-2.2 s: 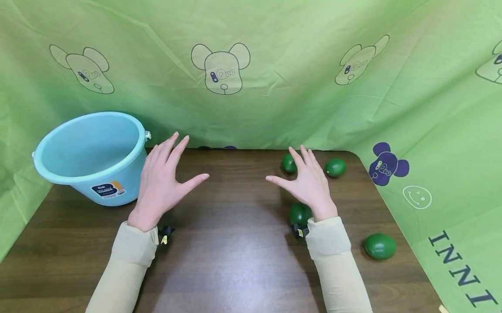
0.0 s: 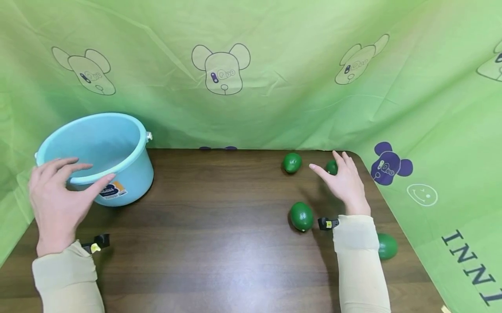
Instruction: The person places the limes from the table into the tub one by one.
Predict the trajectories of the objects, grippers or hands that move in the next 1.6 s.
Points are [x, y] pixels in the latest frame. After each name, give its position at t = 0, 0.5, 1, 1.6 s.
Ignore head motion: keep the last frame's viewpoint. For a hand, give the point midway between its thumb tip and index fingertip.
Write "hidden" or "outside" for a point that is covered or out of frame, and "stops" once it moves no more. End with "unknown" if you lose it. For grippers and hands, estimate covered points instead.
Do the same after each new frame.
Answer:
light blue plastic bucket: [97, 159] [97, 159] [106, 160] [132, 161]
left hand: [113, 174] [108, 179] [115, 173] [140, 173]

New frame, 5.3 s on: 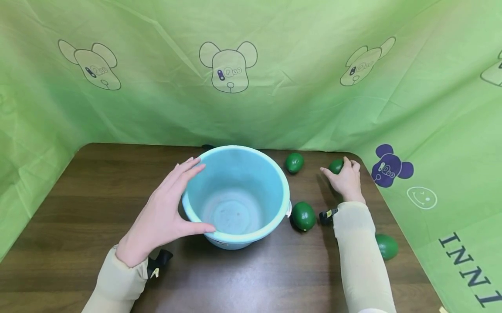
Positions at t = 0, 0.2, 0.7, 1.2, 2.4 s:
green lime: [337, 167] [337, 167] [334, 165] [336, 162] [340, 148]
right hand: [349, 161] [348, 159] [345, 159] [348, 158] [351, 141]

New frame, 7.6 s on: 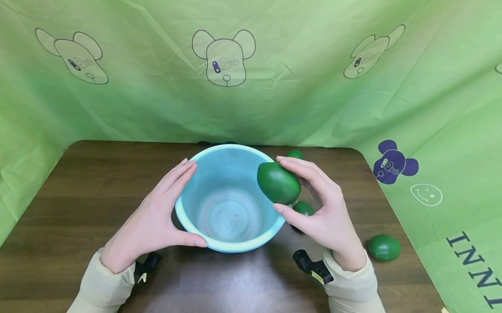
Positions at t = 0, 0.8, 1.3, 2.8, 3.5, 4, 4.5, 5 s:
green lime: [278, 183] [262, 193] [255, 199] [246, 209] [245, 212] [245, 212] [218, 225] [218, 225]
right hand: [291, 186] [274, 198] [268, 204] [258, 211] stops

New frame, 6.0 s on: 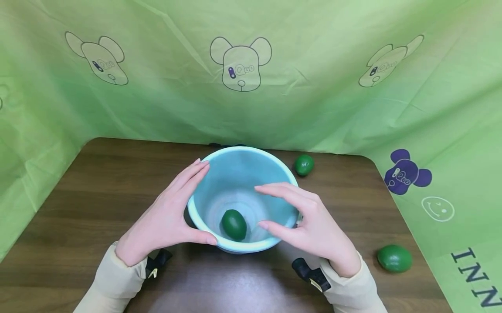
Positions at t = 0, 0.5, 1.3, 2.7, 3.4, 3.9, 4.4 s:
right hand: [271, 208] [281, 204] [323, 191] [427, 193] [428, 215] [419, 244] [409, 249]

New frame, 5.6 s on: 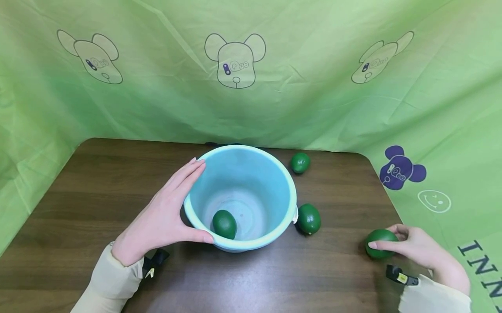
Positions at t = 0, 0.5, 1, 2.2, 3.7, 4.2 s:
green lime: [382, 244] [379, 234] [374, 223] [364, 212] [369, 199] [365, 193]
right hand: [391, 240] [388, 227] [384, 218] [372, 209] [379, 196] [375, 191]

